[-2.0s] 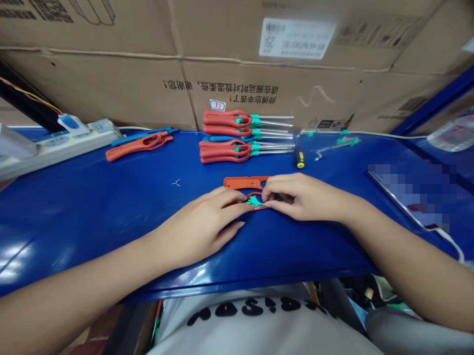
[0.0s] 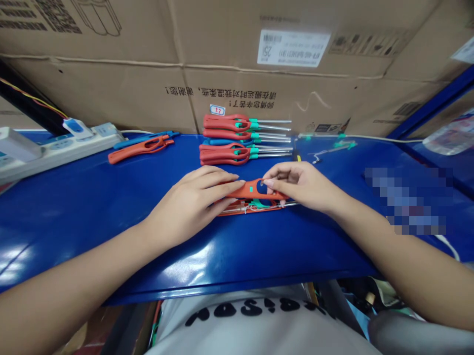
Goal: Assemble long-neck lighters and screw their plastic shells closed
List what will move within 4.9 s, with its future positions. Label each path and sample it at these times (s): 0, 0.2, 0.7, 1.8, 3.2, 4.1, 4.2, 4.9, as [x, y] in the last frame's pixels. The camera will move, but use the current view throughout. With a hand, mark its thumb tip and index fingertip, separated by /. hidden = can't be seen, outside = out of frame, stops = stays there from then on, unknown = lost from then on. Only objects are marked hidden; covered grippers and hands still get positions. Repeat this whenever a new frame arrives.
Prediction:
orange long-neck lighter: [261, 207] [261, 207] [261, 206] [261, 197] [240, 174] [255, 189] [254, 192] [254, 201]
orange plastic shell half: [250, 190] [249, 194] [248, 205] [245, 194] [227, 176] [239, 192] [238, 193] [240, 203]
left hand: [234, 200]/[246, 188] [237, 204]/[246, 192] [236, 216]/[240, 206] [240, 207]/[239, 192] [225, 185]/[223, 186] [236, 202]/[241, 186] [236, 204]/[241, 193] [238, 212]/[237, 205]
right hand: [263, 182]/[262, 184] [261, 199]/[254, 186] [260, 213]/[253, 200] [263, 196]/[278, 200] [289, 168]/[287, 160] [270, 192]/[267, 189] [269, 195]/[266, 192] [264, 203]/[274, 207]

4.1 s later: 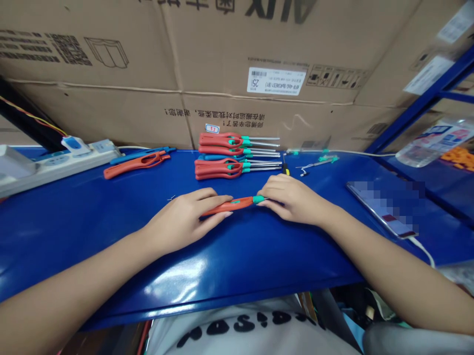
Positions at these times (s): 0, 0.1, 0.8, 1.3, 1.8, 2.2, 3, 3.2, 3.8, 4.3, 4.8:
orange long-neck lighter: [247, 202] [246, 204] [246, 213] [252, 209] [256, 208] [250, 220] [261, 218] [269, 215] stops
orange plastic shell half: [232, 205] [231, 206] [233, 216] [235, 212] [238, 210] [239, 223] [245, 221] [251, 220] stops
black and yellow screwdriver: [286, 169] [286, 169] [286, 169] [286, 169] [287, 169] [220, 200] [208, 180] [261, 166] [265, 174] [281, 168] [270, 180]
tiny metal screw: [172, 198] [172, 198] [172, 198] [172, 198] [172, 198] [172, 198] hidden hidden [226, 191] [232, 214] [235, 218]
left hand: [228, 214]/[233, 199] [229, 217]/[233, 206] [231, 224]/[230, 218] [227, 219]/[233, 203] [216, 219]/[224, 207] [224, 235]/[224, 230] [230, 239]/[232, 227] [226, 215]/[229, 199] [219, 197]/[221, 195] [229, 215]/[229, 217] [232, 220]/[237, 220]
right hand: [261, 204]/[258, 201] [259, 207]/[257, 204] [256, 215]/[265, 218] [271, 189]/[275, 189] [283, 171]/[281, 165] [222, 201]/[213, 197] [220, 175]/[208, 178] [272, 149]/[259, 161] [273, 154]/[265, 170] [280, 136]/[280, 158] [263, 165]/[273, 166]

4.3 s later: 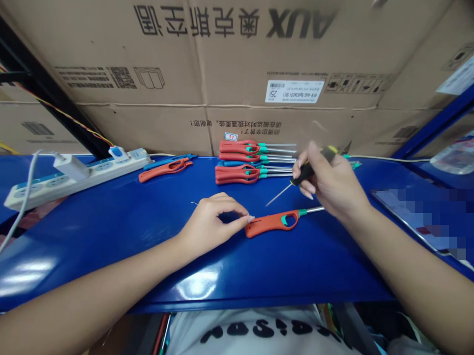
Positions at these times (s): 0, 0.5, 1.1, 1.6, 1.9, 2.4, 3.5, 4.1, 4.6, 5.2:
orange long-neck lighter: [289, 219] [288, 219] [287, 220] [288, 220] [286, 220] [287, 220] [282, 221] [268, 224] [284, 222] [286, 221]
black and yellow screwdriver: [304, 174] [294, 185] [292, 185] [291, 185] [288, 191] [265, 168] [255, 188] [251, 194] [254, 189] [262, 195]
tiny metal screw: [250, 218] [253, 221] [253, 222] [252, 223] [255, 233] [255, 218] [251, 226] stops
left hand: [251, 218]/[251, 220] [254, 223]/[258, 223] [253, 225]/[256, 225] [253, 226]/[256, 228] [258, 235]/[261, 237] [257, 223]/[257, 226] [247, 237]/[256, 226] [250, 236]/[255, 230] stops
right hand: [304, 144]/[302, 165] [288, 171]/[296, 172] [288, 172]/[297, 173] [292, 176]/[292, 170] [280, 201]/[285, 155] [256, 183]/[262, 130] [255, 206]/[252, 159] [251, 210]/[245, 163] [255, 198]/[246, 161] [258, 190]/[248, 165]

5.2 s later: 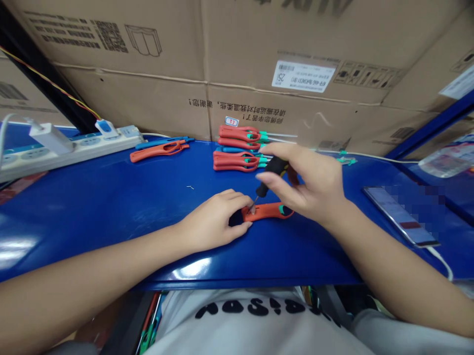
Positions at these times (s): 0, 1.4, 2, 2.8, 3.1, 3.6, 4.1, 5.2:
orange long-neck lighter: [281, 210] [291, 217] [289, 217] [291, 217] [289, 219] [291, 218] [290, 216] [286, 217]
orange plastic shell half: [267, 211] [277, 217] stops
black and yellow screwdriver: [270, 177] [279, 181] [271, 183] [271, 178] [267, 182] [278, 180] [274, 177] [273, 186]
tiny metal screw: [250, 212] [261, 217] [261, 218] [262, 219] [261, 219] [261, 219] [261, 218] hidden
left hand: [248, 223]/[253, 217] [257, 232]/[261, 221] stops
right hand: [263, 175]/[254, 148] [264, 180]/[258, 153] [265, 183]/[253, 163] [267, 180]/[257, 158] [267, 185]/[251, 153] [266, 186]/[258, 158] [273, 179]/[259, 144] [275, 185]/[254, 164]

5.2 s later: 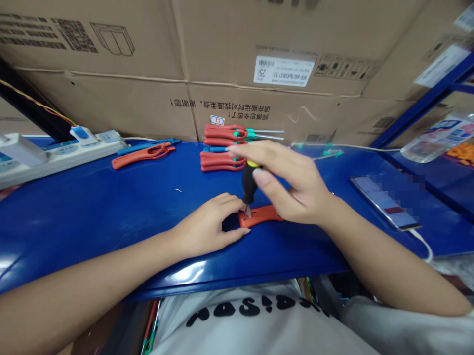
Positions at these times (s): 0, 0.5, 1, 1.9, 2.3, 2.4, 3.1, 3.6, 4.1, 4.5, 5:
orange long-neck lighter: [274, 213] [275, 212] [274, 218] [279, 216] [278, 217] [280, 218] [269, 213] [272, 209] [268, 193] [239, 147] [241, 148]
orange plastic shell half: [264, 214] [263, 213] [262, 217] [264, 217] [264, 217] [265, 217] [261, 215] [255, 212] [254, 192] [227, 147] [228, 149]
black and yellow screwdriver: [250, 183] [247, 189] [253, 192] [262, 187] [260, 186] [269, 186] [259, 188] [306, 144] [319, 140] [309, 159] [302, 163]
left hand: [248, 230]/[251, 219] [247, 230]/[251, 219] [247, 230]/[250, 220] [247, 231]/[250, 222] [248, 230]/[251, 222] [247, 230]/[251, 221] [247, 227]/[249, 220] [230, 225]/[239, 213] [239, 195]/[244, 190] [215, 151]/[216, 149] [224, 151]/[222, 148]
right hand: [253, 183]/[230, 163] [251, 181]/[227, 175] [245, 198]/[238, 192] [254, 195]/[244, 181] [248, 195]/[249, 185] [245, 194]/[254, 183] [260, 183]/[233, 174] [306, 120]/[303, 131] [313, 141]/[309, 143] [310, 165]/[301, 157] [297, 170]/[293, 163]

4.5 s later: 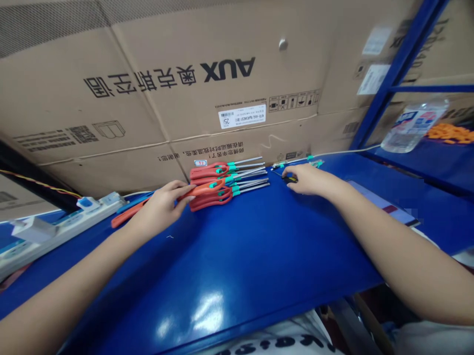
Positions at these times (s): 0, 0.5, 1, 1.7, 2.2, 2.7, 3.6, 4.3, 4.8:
orange long-neck lighter: [218, 185] [221, 185] [223, 193] [228, 192] [229, 194] [229, 187] [233, 190] hidden hidden
orange plastic shell half: [207, 188] [209, 188] [211, 195] [218, 194] [219, 196] [219, 190] [222, 192] hidden hidden
red long-neck lighter: [222, 194] [222, 194] [224, 205] [232, 202] [235, 201] [233, 195] [233, 203] [249, 186] [257, 177]
left hand: [195, 196]/[199, 191] [205, 193]/[206, 188] [210, 202]/[208, 192] [220, 208]/[217, 191] [218, 211]/[220, 190] [217, 201]/[216, 188] [205, 216]/[210, 208] [204, 203]/[206, 200] [201, 212]/[206, 209]
right hand: [290, 184]/[282, 178] [280, 192]/[276, 184] [277, 190]/[276, 184] [279, 189]/[277, 183] [276, 193]/[274, 184] [266, 187]/[265, 191] [263, 194]/[260, 190] [260, 195]/[255, 191] [258, 198]/[255, 195]

